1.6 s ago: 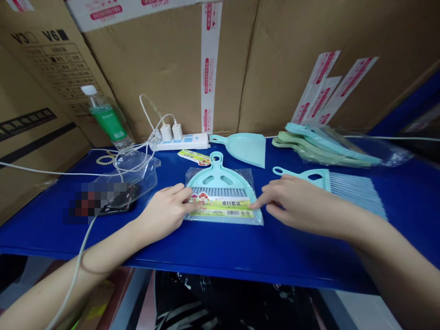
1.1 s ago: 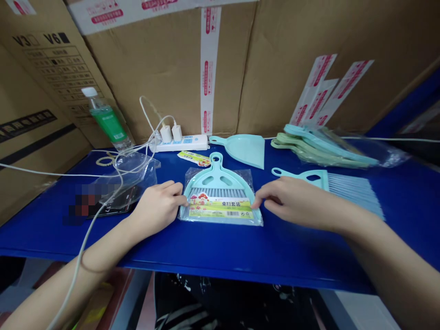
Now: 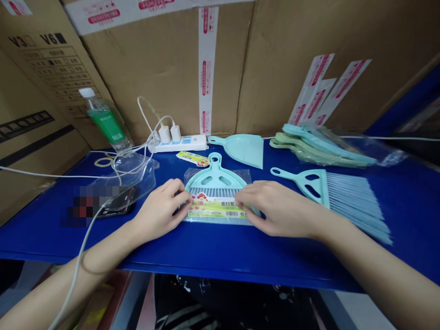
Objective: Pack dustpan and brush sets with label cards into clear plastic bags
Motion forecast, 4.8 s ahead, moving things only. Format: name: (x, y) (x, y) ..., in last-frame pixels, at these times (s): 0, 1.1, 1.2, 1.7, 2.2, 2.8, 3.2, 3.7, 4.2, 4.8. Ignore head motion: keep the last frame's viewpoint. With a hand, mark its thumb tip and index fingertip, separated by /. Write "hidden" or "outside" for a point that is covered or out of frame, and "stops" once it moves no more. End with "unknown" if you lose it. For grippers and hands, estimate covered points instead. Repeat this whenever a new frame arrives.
left hand: (189, 201)/(189, 203) (184, 204)/(199, 207) (181, 202)/(197, 208) (177, 202)/(181, 211) (189, 204)/(183, 209) (183, 206)/(179, 208) (181, 205)/(174, 208) (186, 198)/(176, 209) (195, 206)/(206, 204) (190, 208)/(203, 209)
right hand: (245, 209)/(244, 216) (254, 206)/(236, 214) (259, 205)/(240, 214) (266, 201)/(253, 213) (247, 203)/(256, 212) (254, 206)/(254, 200) (256, 207)/(256, 201) (252, 200)/(257, 202) (237, 205)/(218, 209) (249, 206)/(232, 213)

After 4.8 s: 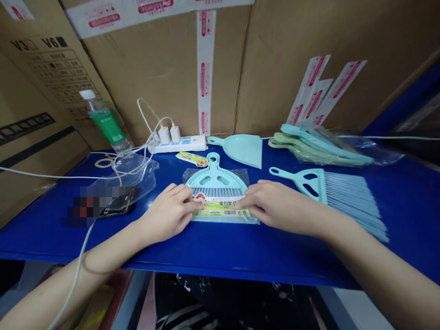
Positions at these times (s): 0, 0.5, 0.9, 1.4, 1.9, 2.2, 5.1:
bagged blue dustpan and brush set: (215, 192) (216, 193) (215, 193) (215, 192) (220, 180) (222, 180) hidden
left hand: (190, 207)/(202, 208) (185, 203)/(187, 213) (181, 202)/(181, 213) (182, 203)/(182, 208) (191, 205)/(192, 206) (190, 214)/(203, 208) (193, 215)/(208, 218)
right hand: (248, 205)/(231, 213) (261, 201)/(248, 211) (247, 200)/(254, 211) (245, 201)/(248, 200) (236, 172)/(232, 163) (230, 185)/(224, 171) unknown

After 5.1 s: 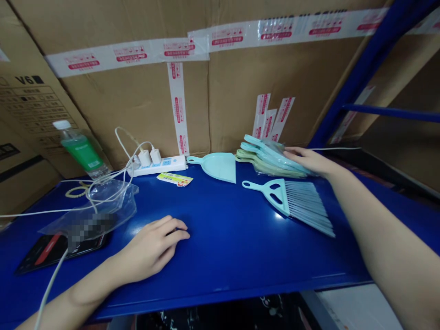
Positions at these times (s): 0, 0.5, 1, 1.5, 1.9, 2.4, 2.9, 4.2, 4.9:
light blue dustpan: (219, 166) (219, 166) (219, 166) (219, 166) (219, 166) (218, 165) (221, 173) (210, 216) (210, 218)
light blue hand brush: (287, 198) (287, 198) (287, 198) (287, 198) (287, 198) (287, 198) (285, 205) (255, 213) (237, 215)
left hand: (173, 239)/(189, 240) (175, 238)/(190, 239) (189, 235)/(196, 232) (192, 228)/(202, 224) (196, 226)/(203, 222) (217, 185)/(222, 180) (223, 193)/(224, 195) (173, 215)/(186, 203) (170, 210)/(175, 193)

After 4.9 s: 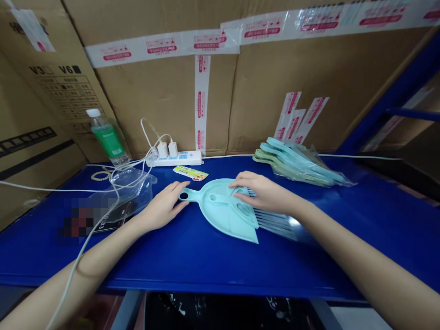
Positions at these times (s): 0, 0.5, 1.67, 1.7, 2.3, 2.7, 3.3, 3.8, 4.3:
light blue dustpan: (225, 214) (226, 214) (236, 227) (236, 227) (236, 233) (236, 232) (237, 227) (235, 223) (235, 223)
light blue hand brush: (254, 214) (257, 215) (247, 215) (247, 215) (239, 218) (235, 218) (234, 217) stops
stack of bagged dustpan sets: (296, 166) (296, 166) (296, 166) (296, 166) (296, 166) (296, 166) (296, 166) (296, 166) (306, 170)
left hand: (188, 200)/(193, 185) (189, 201)/(195, 192) (196, 211)/(204, 199) (197, 212)/(204, 197) (197, 212)/(202, 191) (198, 212)/(203, 192) (199, 202)/(203, 202) (202, 202)/(204, 207) (202, 201)/(204, 207)
right hand: (231, 196)/(225, 193) (227, 207)/(228, 203) (218, 203)/(220, 201) (217, 204)/(219, 202) (227, 224)/(214, 193) (219, 222)/(206, 193) (221, 213)/(211, 185) (241, 182)/(234, 167) (265, 172)/(262, 167)

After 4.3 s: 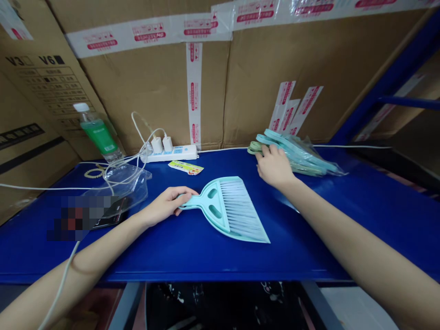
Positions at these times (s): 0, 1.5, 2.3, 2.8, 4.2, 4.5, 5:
bagged blue dustpan and brush set: (298, 148) (278, 151) stops
yellow printed label card: (186, 167) (186, 167) (186, 167) (186, 167) (186, 167) (182, 167) (196, 168)
stack of bagged dustpan sets: (297, 159) (279, 162) (270, 160) stops
right hand: (259, 164)/(255, 159) (243, 166)/(235, 159) (214, 219)/(201, 185) (214, 219)/(200, 189) (209, 174)/(201, 173) (199, 172)/(198, 176) (215, 168)/(213, 172)

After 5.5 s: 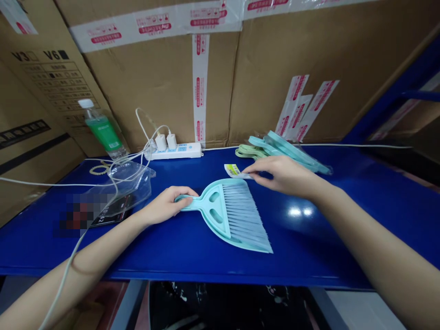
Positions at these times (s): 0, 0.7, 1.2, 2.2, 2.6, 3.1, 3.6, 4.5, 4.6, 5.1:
yellow printed label card: (237, 172) (243, 209) (244, 210) (247, 214) stops
left hand: (196, 199)/(199, 204) (197, 200)/(199, 204) (197, 199)/(199, 204) (198, 198)/(201, 202) (193, 188)/(196, 188) (182, 179)/(187, 176) (192, 184)/(194, 182) (193, 185)/(195, 184) (192, 185)/(195, 184) (193, 191)/(197, 191)
right hand: (250, 175)/(239, 177) (246, 217)/(235, 207) (242, 229)/(232, 196) (238, 195)/(233, 184) (237, 174)/(229, 174) (244, 157)/(230, 167) (246, 215)/(227, 187) (237, 173)/(228, 179) (237, 175)/(230, 180) (248, 175)/(235, 179)

